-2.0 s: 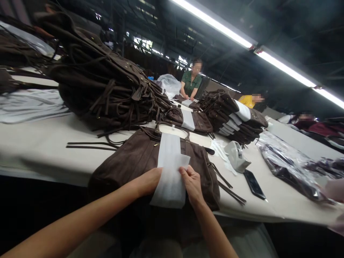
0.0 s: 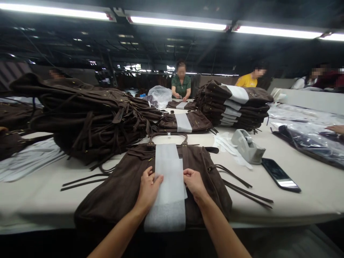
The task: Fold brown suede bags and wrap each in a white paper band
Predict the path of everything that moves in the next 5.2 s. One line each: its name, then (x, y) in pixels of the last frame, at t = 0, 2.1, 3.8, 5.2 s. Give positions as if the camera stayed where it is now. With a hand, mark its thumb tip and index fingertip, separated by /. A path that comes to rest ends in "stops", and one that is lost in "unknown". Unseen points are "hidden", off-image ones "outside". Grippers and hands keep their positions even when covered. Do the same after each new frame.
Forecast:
brown suede bag: (159, 188) (172, 189) (155, 187) (155, 187)
white paper band: (168, 188) (175, 188) (170, 186) (168, 189)
right hand: (177, 173)/(180, 177) (182, 149)/(183, 153) (178, 171)/(185, 157) (182, 160)/(180, 157)

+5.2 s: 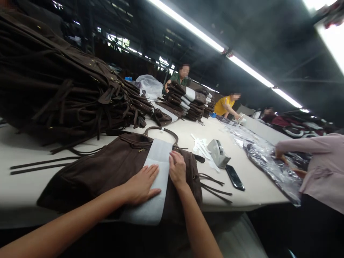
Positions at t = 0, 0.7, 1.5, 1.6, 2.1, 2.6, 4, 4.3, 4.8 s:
piece of clear tape: hidden hidden hidden hidden hidden hidden hidden (225, 149) (228, 164)
left hand: (161, 190)/(160, 171) (160, 190)/(159, 169) (155, 178)/(156, 164) (153, 175)/(152, 160) (152, 157)/(149, 161) (154, 164)/(151, 165) (154, 180)/(159, 166) stops
right hand: (170, 157)/(168, 154) (163, 140)/(163, 137) (155, 165)/(151, 158) (155, 170)/(150, 162) (156, 175)/(154, 174) (168, 175)/(166, 166) (226, 150)/(227, 153) (228, 148)/(228, 151) (229, 161)/(228, 165)

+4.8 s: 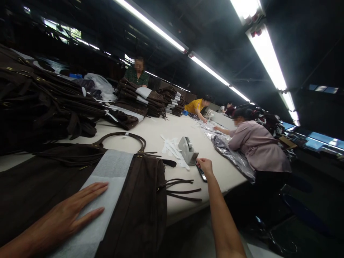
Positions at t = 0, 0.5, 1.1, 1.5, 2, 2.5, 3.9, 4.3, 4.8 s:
piece of clear tape: (196, 161) (191, 168) (118, 183) (115, 185) (114, 181) (115, 181) (117, 174) stops
left hand: (99, 208)/(107, 186) (101, 211)/(107, 189) (97, 208)/(105, 194) (97, 208)/(104, 194) (95, 208)/(107, 191) (96, 207)/(106, 194) (99, 204)/(107, 187) unknown
right hand: (196, 157)/(196, 162) (192, 165)/(191, 168) (110, 182)/(112, 182) (107, 186)/(111, 188) (110, 176)/(109, 179) (108, 183)/(114, 181) (193, 150)/(195, 146) (197, 147)/(197, 150) (196, 145)/(196, 148)

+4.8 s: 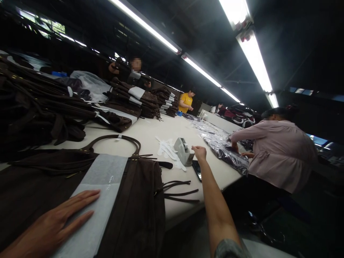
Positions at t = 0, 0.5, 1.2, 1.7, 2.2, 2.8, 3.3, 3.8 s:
piece of clear tape: (190, 148) (192, 163) (94, 189) (96, 190) (98, 188) (98, 182) stops
left hand: (86, 212)/(98, 194) (90, 212)/(100, 194) (88, 216)/(96, 206) (83, 214)/(90, 202) (70, 211)/(84, 205) (74, 207)/(85, 203) (79, 203)/(87, 200) (77, 202)/(86, 199)
right hand: (192, 146)/(193, 149) (192, 159)/(192, 164) (91, 182)/(93, 185) (98, 182)/(97, 183) (94, 185)/(96, 191) (171, 149)/(171, 147) (188, 148)/(190, 151) (194, 150)/(194, 153)

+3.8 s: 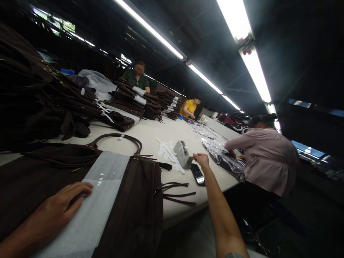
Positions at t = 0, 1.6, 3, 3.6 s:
piece of clear tape: (191, 156) (82, 185) (76, 188) hidden
left hand: (82, 195)/(90, 193) (70, 202)/(83, 198) (64, 198)/(73, 202) (64, 209)/(78, 202)
right hand: (193, 154)/(194, 157) (84, 177)/(89, 176) (80, 196)/(79, 185) outside/(110, 249)

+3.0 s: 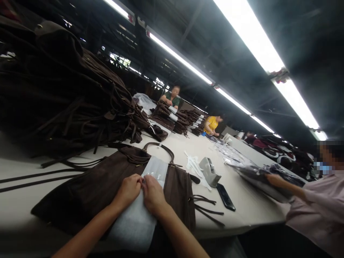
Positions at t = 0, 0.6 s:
left hand: (137, 183)/(141, 187) (144, 189)/(147, 187)
right hand: (145, 184)/(144, 176) outside/(166, 228)

